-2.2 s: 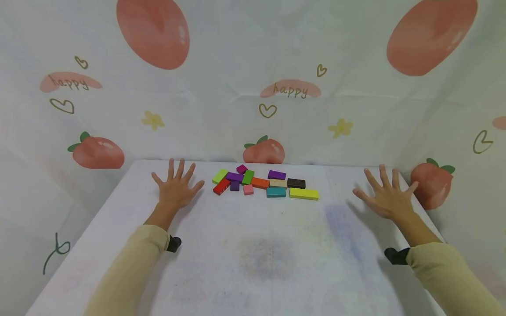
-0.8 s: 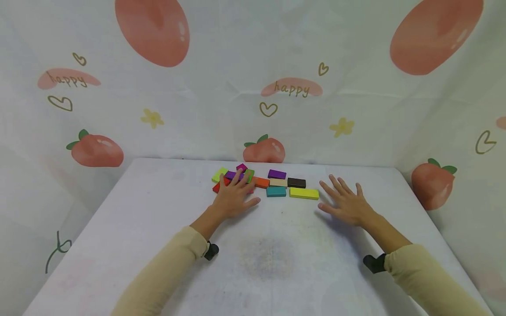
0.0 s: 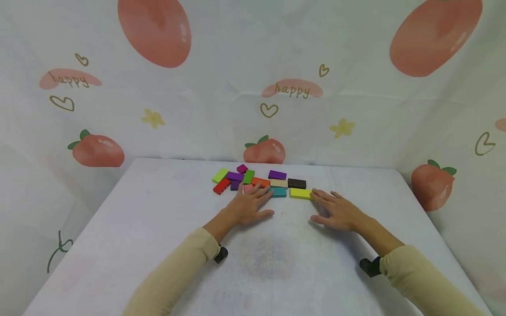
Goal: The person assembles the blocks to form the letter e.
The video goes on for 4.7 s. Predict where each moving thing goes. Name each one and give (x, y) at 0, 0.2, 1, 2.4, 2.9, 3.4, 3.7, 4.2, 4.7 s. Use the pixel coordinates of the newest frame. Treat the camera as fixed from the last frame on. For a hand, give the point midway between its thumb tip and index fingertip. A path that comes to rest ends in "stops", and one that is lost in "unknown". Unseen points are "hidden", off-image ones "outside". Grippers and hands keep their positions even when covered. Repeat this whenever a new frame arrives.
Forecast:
long yellow block: (304, 194) (303, 195) (304, 212) (305, 229) (306, 232) (306, 232) (305, 232) (303, 231) (301, 229)
teal block: (277, 192) (277, 196) (277, 211) hidden hidden (280, 233) (279, 232) (277, 230) (275, 228)
right hand: (309, 207) (309, 209) (312, 228) (313, 249) (315, 253) (315, 254) (316, 254) (312, 253) (310, 251)

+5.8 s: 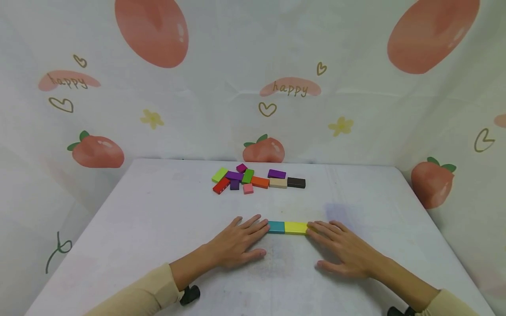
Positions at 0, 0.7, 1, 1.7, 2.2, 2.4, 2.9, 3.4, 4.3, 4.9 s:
small pink square block: (248, 188) (248, 188) (249, 188) (250, 202) (253, 218) (254, 222) (258, 225) stops

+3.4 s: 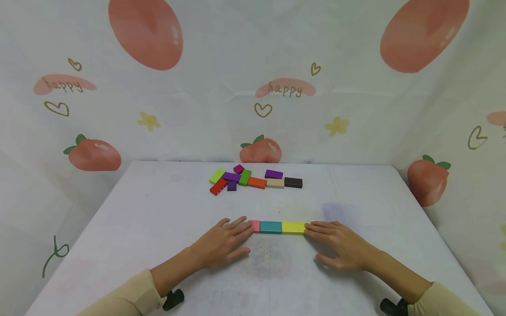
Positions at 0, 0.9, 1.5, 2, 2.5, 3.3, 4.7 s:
dark brown block: (293, 183) (293, 183) (293, 183) (293, 183) (293, 183) hidden (298, 201)
left hand: (250, 243) (251, 241) (259, 234) (272, 201) (284, 191) unknown

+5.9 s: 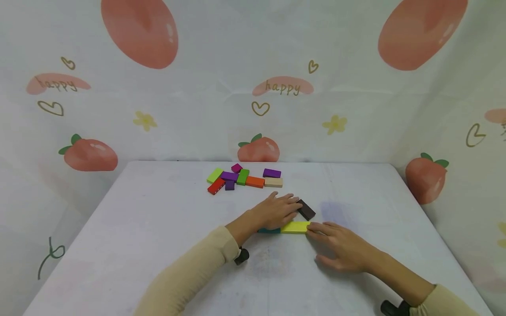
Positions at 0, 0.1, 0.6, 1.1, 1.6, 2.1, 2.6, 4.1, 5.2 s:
beige block: (274, 182) (274, 182) (274, 182) (274, 182) (274, 182) (274, 182) (274, 182) (286, 187) (295, 194)

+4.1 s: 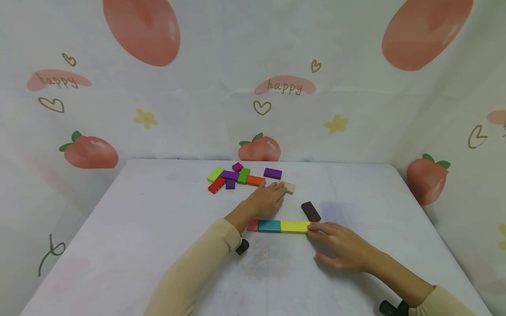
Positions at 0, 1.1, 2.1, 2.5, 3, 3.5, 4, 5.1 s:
beige block: (287, 187) (296, 194) stops
left hand: (284, 195) (291, 202) (293, 205) (294, 205) (292, 199) (273, 180) (274, 183) unknown

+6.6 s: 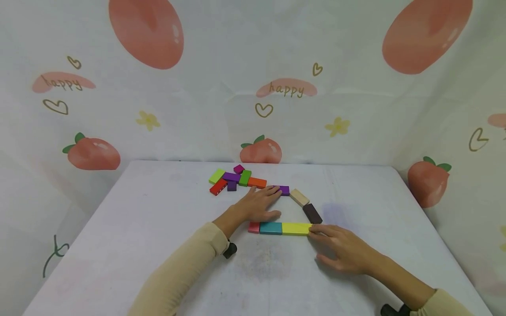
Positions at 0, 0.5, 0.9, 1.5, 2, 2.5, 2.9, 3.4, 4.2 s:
orange block: (257, 183) (257, 183) (257, 183) (257, 183) (258, 184) (258, 188) (259, 191) stops

